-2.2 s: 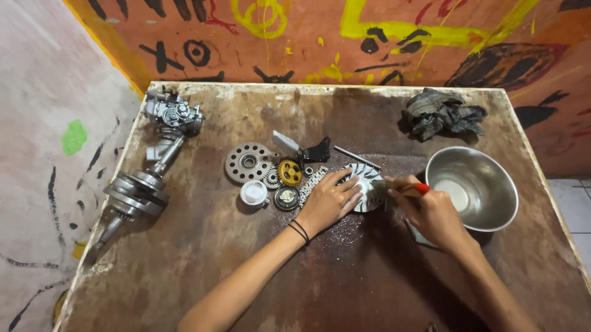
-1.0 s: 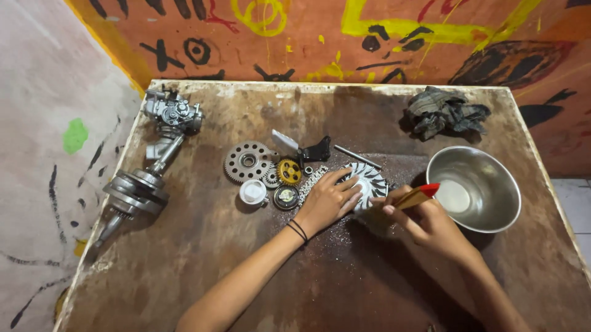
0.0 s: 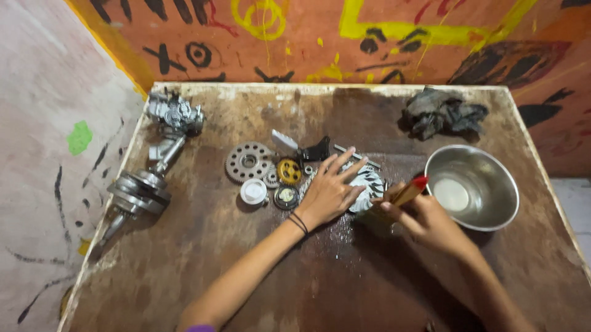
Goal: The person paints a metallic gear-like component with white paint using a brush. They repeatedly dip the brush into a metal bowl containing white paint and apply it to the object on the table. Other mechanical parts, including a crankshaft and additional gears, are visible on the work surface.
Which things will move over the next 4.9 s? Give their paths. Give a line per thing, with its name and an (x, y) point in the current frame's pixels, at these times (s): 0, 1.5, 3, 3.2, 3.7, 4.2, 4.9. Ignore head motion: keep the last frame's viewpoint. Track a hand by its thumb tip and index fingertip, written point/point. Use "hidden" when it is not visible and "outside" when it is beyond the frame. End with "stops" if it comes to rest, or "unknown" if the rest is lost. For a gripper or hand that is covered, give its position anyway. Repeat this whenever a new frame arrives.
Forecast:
wooden paintbrush with red tip: (395, 200) (396, 199) (400, 187) (396, 201) (401, 196) (401, 198) (401, 192)

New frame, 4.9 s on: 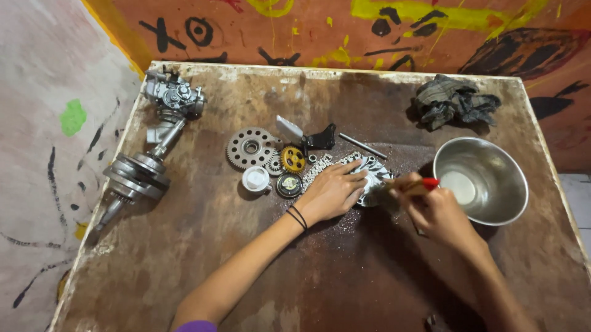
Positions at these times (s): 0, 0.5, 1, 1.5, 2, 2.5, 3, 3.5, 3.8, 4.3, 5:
wooden paintbrush with red tip: (404, 188) (400, 204) (411, 187) (418, 174) (413, 186) (508, 166) (494, 176) (543, 161) (576, 149) (519, 190) (477, 200)
left hand: (360, 193)/(364, 184) (360, 192)/(363, 183) (360, 193)/(364, 183) (360, 193)/(363, 183) (361, 194)/(364, 184) (366, 210)/(363, 183) stops
right hand: (396, 204)/(391, 200) (387, 209)/(383, 205) (401, 197)/(398, 191) (406, 184)/(406, 178) (402, 191)/(399, 183) (496, 166)/(506, 164) (482, 186)/(483, 170) (515, 170)/(518, 154) (567, 151)/(581, 136) (490, 193)/(492, 178) (448, 199)/(449, 180)

